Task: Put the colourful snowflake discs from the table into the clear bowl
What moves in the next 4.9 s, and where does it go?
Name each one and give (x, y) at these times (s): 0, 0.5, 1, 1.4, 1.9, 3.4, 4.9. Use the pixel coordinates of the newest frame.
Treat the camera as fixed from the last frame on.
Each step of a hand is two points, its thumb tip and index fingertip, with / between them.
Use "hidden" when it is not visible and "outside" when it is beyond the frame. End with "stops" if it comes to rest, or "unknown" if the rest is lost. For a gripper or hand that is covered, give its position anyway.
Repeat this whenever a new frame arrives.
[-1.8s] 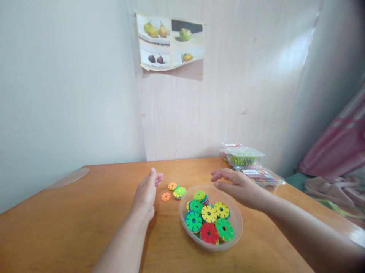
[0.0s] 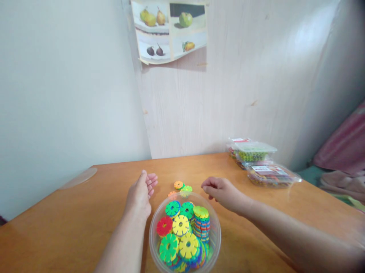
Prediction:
lime green snowflake disc: (186, 190) (186, 190) (186, 190) (186, 190) (186, 190) (197, 197) (207, 233)
stack of snowflake discs with yellow top: (189, 247) (190, 247) (196, 250) (194, 253) (189, 253) stops
right hand: (206, 189)/(204, 190) (201, 230)/(189, 247) (207, 242)/(198, 261) (208, 255)/(197, 271) (203, 195)/(193, 198) (202, 191)/(200, 191) (186, 196)/(188, 192)

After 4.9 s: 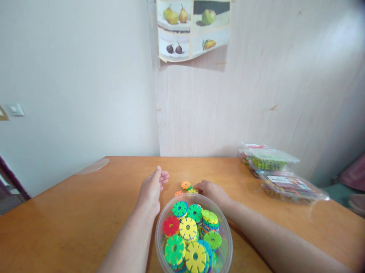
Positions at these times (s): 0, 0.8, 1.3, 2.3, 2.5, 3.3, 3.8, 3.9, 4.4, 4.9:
yellow snowflake disc: (193, 191) (195, 188) (189, 222) (188, 227) stops
blue snowflake disc: hidden hidden (190, 196) (195, 191) (196, 188) (195, 256) (196, 266) (199, 263) (204, 261) (205, 260)
stack of snowflake discs with yellow top: (196, 257) (196, 257) (196, 257) (196, 257) (196, 257) (196, 257) (196, 272) (200, 269) (204, 267) (205, 266)
right hand: (192, 198)/(195, 194) (194, 192)/(200, 194) (196, 235)/(190, 220) (193, 199)/(195, 194) (197, 194)/(197, 189) (212, 251)/(192, 254) (202, 265)/outside (204, 264)/outside (210, 261)/outside (211, 262)/outside

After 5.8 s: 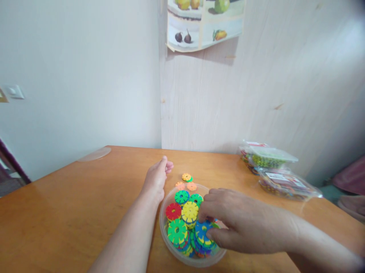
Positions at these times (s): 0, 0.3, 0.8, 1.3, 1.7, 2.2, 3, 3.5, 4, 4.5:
orange snowflake disc: (192, 186) (192, 186) (192, 186) (198, 176) (206, 192) (173, 209) stops
orange snowflake disc: (186, 177) (186, 177) (186, 177) (186, 177) (186, 177) (186, 177) (185, 176) (186, 175) (185, 191) (177, 232)
right hand: (216, 235)/(203, 228) (215, 188)/(211, 189) (195, 190)/(197, 186) (199, 182)/(198, 175) (215, 204)/(201, 189) (185, 215)/(178, 192) (186, 180)/(187, 174) (187, 178)/(188, 176) (195, 195)/(183, 186) (191, 178)/(186, 175)

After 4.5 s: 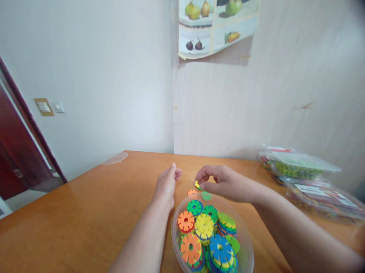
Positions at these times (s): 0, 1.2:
yellow snowflake disc: (197, 184) (205, 189)
right hand: (204, 187)/(198, 183) (210, 198)/(200, 185)

